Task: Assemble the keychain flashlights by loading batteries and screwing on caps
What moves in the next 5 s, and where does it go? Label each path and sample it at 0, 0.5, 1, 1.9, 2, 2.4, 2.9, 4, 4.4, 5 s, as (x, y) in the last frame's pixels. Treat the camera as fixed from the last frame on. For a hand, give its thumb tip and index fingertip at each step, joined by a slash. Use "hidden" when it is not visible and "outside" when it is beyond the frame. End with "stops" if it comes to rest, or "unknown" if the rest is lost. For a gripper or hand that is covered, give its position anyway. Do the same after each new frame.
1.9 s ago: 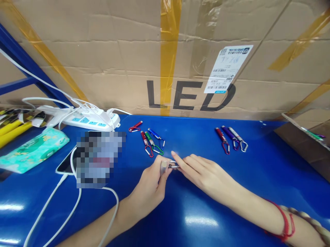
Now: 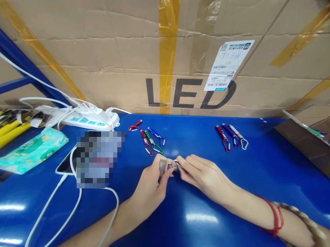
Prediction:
silver flashlight body: (162, 168) (160, 168) (159, 167) (154, 163) (155, 163) (157, 164) (165, 170) (176, 169) (177, 171) (178, 178)
silver carabiner clip: (176, 164) (174, 164) (173, 162) (174, 159) (174, 160) (172, 161) (172, 162) (184, 157) (187, 155) (187, 155)
flashlight end cap with ring: (172, 165) (171, 167) (172, 168) (172, 164) (172, 164) (171, 166) hidden (181, 163) (184, 167) (186, 176)
left hand: (171, 167)/(171, 169) (173, 169)/(164, 172) (174, 169)/(163, 172) (171, 163)/(164, 165) (171, 165)/(163, 166) (175, 167)/(162, 169) (185, 178)/(178, 171) (176, 166)/(179, 183) (178, 172)/(177, 183) (178, 179)/(177, 188)
right hand: (179, 170)/(177, 162) (177, 171)/(174, 162) (176, 169)/(171, 169) (178, 164)/(171, 160) (178, 165)/(171, 163) (175, 166)/(169, 170) (175, 162)/(169, 170) (185, 158)/(183, 161) (183, 165)/(185, 167) (185, 171)/(189, 177)

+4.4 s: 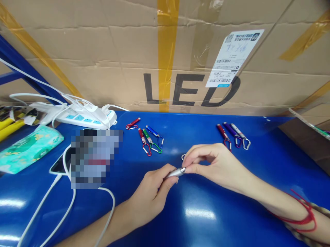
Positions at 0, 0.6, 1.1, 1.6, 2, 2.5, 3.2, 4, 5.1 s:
silver flashlight body: (175, 173) (177, 180) (176, 175) (177, 178) (178, 176) (171, 171) (176, 178) (175, 173) (172, 170)
flashlight end cap with ring: (183, 169) (184, 179) (185, 174) (182, 178) (183, 175) (178, 170) (180, 178) (182, 172) (181, 168)
left hand: (176, 175)/(175, 185) (176, 181)/(175, 192) (177, 177)/(182, 176) (173, 178)/(177, 179) (172, 174)/(176, 175) (174, 174)/(183, 171) (172, 175)/(175, 185) (177, 174)/(182, 174) (175, 170)/(177, 178)
right hand: (182, 167)/(184, 169) (184, 174)/(188, 180) (184, 182)/(188, 177) (178, 189)/(183, 183) (182, 182)/(185, 181) (175, 176)/(182, 173) (179, 175)/(185, 190) (184, 168)/(190, 171) (183, 171)/(177, 168)

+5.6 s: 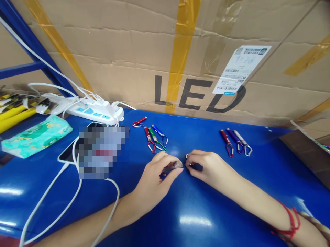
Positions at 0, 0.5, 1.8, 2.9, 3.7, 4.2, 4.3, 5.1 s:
silver flashlight body: (172, 166) (175, 161) (185, 161) (196, 177) (193, 166) (186, 166) (182, 161) (183, 169)
flashlight end cap with ring: (188, 165) (187, 159) (200, 156) (206, 176) (198, 165) (193, 166) (190, 160) (188, 169)
left hand: (179, 168)/(180, 170) (177, 163)/(178, 168) (190, 161)/(192, 166) (193, 177)/(198, 184) (190, 167)/(191, 166) (189, 166)/(197, 164) (185, 162)/(191, 163) (180, 167)/(185, 173)
right hand: (190, 166)/(186, 170) (188, 164)/(185, 161) (202, 155)/(196, 148) (210, 172)/(213, 189) (196, 169)/(202, 183) (191, 166)/(193, 179) (190, 165)/(193, 168) (192, 167)/(191, 174)

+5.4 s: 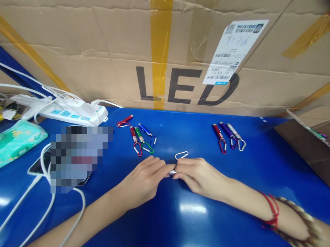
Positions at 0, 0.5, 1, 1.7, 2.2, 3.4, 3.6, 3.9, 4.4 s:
silver flashlight body: (172, 173) (172, 167) (169, 165) (175, 173) (181, 185) (175, 188) (176, 186) (174, 178) (162, 160)
flashlight end cap with ring: (175, 170) (175, 167) (176, 163) (182, 170) (188, 181) (185, 187) (184, 184) (182, 177) (184, 144)
left hand: (160, 169)/(172, 171) (165, 167)/(177, 164) (169, 166)/(177, 162) (174, 176)/(180, 179) (184, 183)/(183, 202) (177, 190)/(175, 205) (174, 186)/(175, 198) (174, 179)/(176, 185) (165, 161)/(162, 170)
right hand: (175, 170)/(173, 180) (173, 168)/(176, 178) (176, 173)/(178, 172) (183, 176)/(183, 172) (191, 178)/(191, 186) (186, 184)/(198, 198) (185, 184)/(194, 199) (179, 182)/(180, 188) (185, 156)/(178, 155)

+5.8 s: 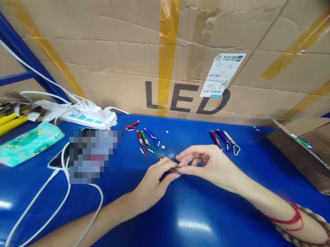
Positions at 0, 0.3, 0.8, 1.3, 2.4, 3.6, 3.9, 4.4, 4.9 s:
silver flashlight body: (174, 169) (171, 164) (160, 154) (163, 153) (155, 148) (157, 146) (158, 149) (146, 140) (154, 146)
silver button cell battery: (167, 132) (167, 132) (169, 135) (166, 142) (156, 147) hidden hidden hidden hidden
left hand: (178, 171)/(180, 177) (175, 166)/(177, 172) (162, 155)/(166, 156) (163, 153)/(168, 155) (154, 146)/(160, 148) (160, 148)/(162, 149) (160, 151)/(164, 153) (149, 140)/(153, 144) (157, 147)/(159, 152)
right hand: (178, 170)/(176, 161) (175, 153)/(171, 150) (169, 135)/(169, 136) (167, 143)/(168, 142) (164, 152)/(158, 144) (167, 142)/(163, 134) (165, 148)/(158, 141) (161, 156)/(156, 155) (166, 157)/(166, 158)

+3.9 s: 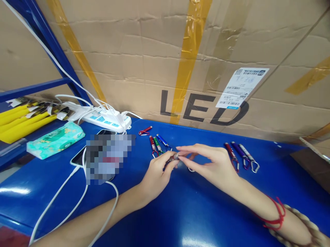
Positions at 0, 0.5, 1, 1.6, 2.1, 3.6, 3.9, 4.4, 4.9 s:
silver flashlight body: (173, 158) (163, 148) (169, 154) (176, 167) (187, 173) (190, 185) (190, 194) (191, 190) (188, 179)
flashlight end cap with ring: hidden (172, 165) (177, 164) (192, 153) (199, 172) (205, 186) (208, 197) (201, 193) (197, 181)
left hand: (176, 159)/(179, 162) (166, 148)/(169, 152) (173, 155)/(174, 160) (182, 168)/(188, 172) (187, 174)/(191, 176) (196, 183)/(196, 202) (197, 195)/(197, 209) (190, 189)/(193, 199) (188, 179)/(191, 183)
right hand: (183, 159)/(176, 151) (174, 165)/(169, 162) (180, 167)/(180, 167) (190, 158)/(184, 152) (198, 172)/(193, 165) (215, 184)/(204, 189) (212, 192)/(213, 206) (212, 184)/(211, 206) (197, 180)/(196, 192)

